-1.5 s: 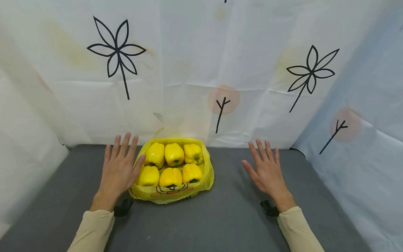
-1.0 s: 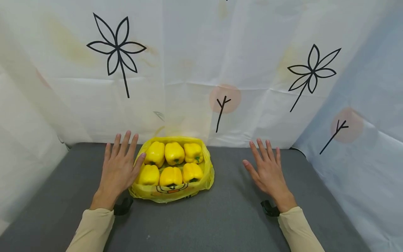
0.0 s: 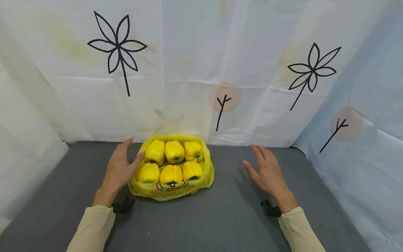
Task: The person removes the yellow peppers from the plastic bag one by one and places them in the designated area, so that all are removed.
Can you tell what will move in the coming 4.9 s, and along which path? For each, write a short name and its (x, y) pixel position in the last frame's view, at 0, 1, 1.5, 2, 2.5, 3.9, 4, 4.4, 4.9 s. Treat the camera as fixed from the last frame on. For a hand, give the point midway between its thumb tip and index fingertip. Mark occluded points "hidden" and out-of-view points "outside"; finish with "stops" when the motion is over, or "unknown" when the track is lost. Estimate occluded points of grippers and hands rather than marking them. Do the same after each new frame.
left hand: (136, 145) (136, 159) stops
right hand: (247, 155) (233, 164) (208, 162) (200, 163) (197, 166) (191, 172) (191, 171) (190, 173) (189, 175)

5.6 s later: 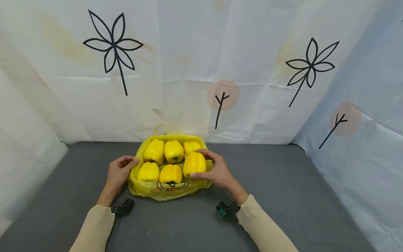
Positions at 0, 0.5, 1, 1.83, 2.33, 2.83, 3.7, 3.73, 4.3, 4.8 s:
yellow bell pepper: (195, 165) (202, 157) (216, 153) (224, 152) stops
right hand: (192, 163) (200, 155) (215, 150) (224, 147) (223, 147) (222, 146) (222, 145) (222, 144) (227, 143) (231, 143)

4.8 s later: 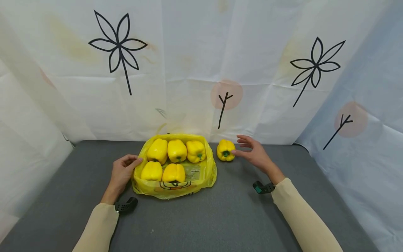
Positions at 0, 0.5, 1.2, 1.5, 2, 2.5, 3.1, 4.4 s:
right hand: (234, 143) (232, 145) (214, 152) (206, 154) (191, 160) (182, 164) (177, 168) (174, 174)

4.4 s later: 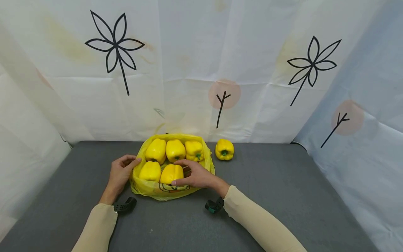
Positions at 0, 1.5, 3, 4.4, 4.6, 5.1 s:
yellow bell pepper: (172, 174) (174, 172) (201, 159) (233, 150) (236, 150) (244, 148)
right hand: (173, 174) (174, 171) (201, 156) (233, 147) (237, 146) (245, 143)

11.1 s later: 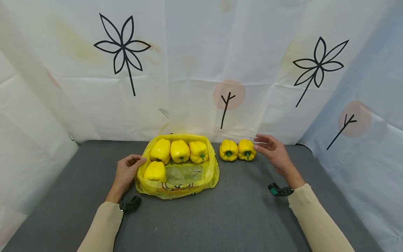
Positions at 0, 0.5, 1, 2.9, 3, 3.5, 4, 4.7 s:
right hand: (255, 141) (248, 140) (241, 139) (204, 148) (202, 148) (191, 153) (181, 156) (170, 160)

